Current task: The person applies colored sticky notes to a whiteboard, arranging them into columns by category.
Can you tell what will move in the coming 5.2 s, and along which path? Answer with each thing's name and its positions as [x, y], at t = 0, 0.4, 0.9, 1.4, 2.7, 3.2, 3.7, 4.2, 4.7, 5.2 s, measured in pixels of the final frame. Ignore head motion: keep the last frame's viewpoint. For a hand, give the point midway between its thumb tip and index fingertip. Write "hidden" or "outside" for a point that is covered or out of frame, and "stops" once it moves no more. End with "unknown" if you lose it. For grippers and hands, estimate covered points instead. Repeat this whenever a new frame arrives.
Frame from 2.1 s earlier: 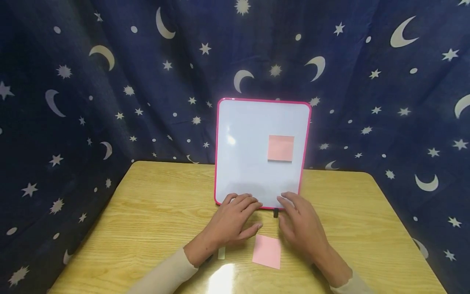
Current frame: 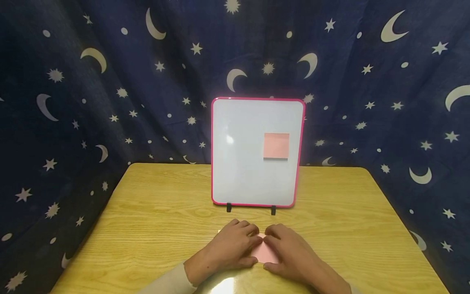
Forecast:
pink square sticky note: [265, 248] [265, 248] [265, 247] [264, 242] [265, 239] stops
left hand: [260, 252] [260, 253] [261, 254] [258, 249] [268, 262] [266, 273] stops
right hand: [267, 256] [267, 256] [267, 255] [270, 253] [269, 247] [270, 245] [272, 250] [270, 249] [271, 245] [273, 245]

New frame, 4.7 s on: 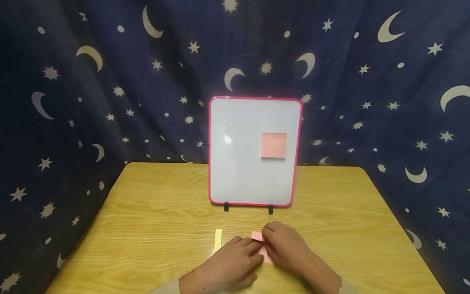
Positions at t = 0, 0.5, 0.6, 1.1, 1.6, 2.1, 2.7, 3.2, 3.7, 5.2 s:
pink square sticky note: [261, 237] [261, 237] [261, 237] [261, 236] [261, 234] [261, 234] [261, 232] [262, 230] [264, 222] [269, 197]
right hand: [268, 245] [270, 244] [270, 244] [270, 241] [268, 238] [268, 235] [269, 232] [270, 229] [271, 223] [280, 203]

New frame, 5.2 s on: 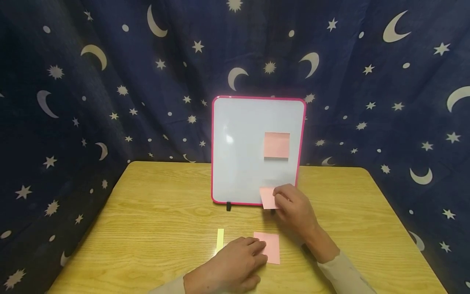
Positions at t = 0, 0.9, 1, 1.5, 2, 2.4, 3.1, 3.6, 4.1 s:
pink square sticky note: [272, 198] [273, 190] [273, 189] [274, 187] [274, 185] [274, 184] [274, 181] stops
left hand: [262, 272] [263, 270] [263, 268] [246, 214] [215, 187] stops
right hand: [283, 203] [282, 195] [282, 195] [282, 192] [282, 190] [282, 188] [281, 184] stops

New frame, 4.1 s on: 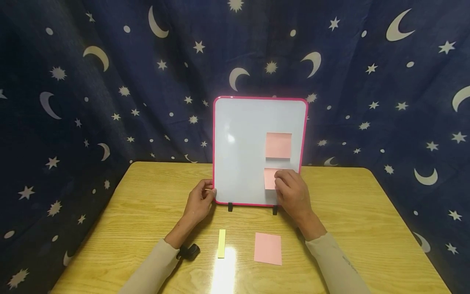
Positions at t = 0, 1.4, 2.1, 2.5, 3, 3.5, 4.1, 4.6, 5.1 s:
right hand: [281, 183] [281, 184] [276, 186] [278, 189] [280, 197] [281, 199] stops

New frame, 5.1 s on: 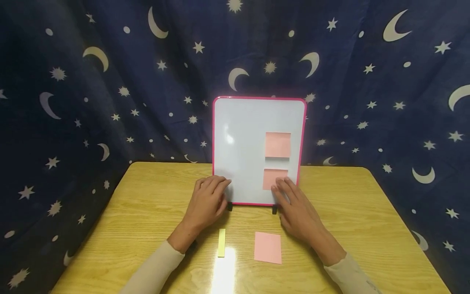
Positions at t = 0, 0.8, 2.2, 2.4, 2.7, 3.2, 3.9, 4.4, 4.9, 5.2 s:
left hand: [228, 189] [257, 187] [268, 187] [269, 187] [271, 186] [278, 183] [278, 182] [278, 182] [272, 182] [269, 183]

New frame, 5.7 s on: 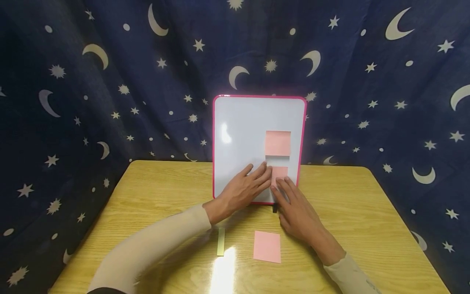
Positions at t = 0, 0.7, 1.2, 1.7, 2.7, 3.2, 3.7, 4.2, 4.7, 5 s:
left hand: [266, 180] [259, 182] [257, 184] [254, 187] [233, 204] [231, 211] [225, 221] [221, 232] [218, 240] [218, 242]

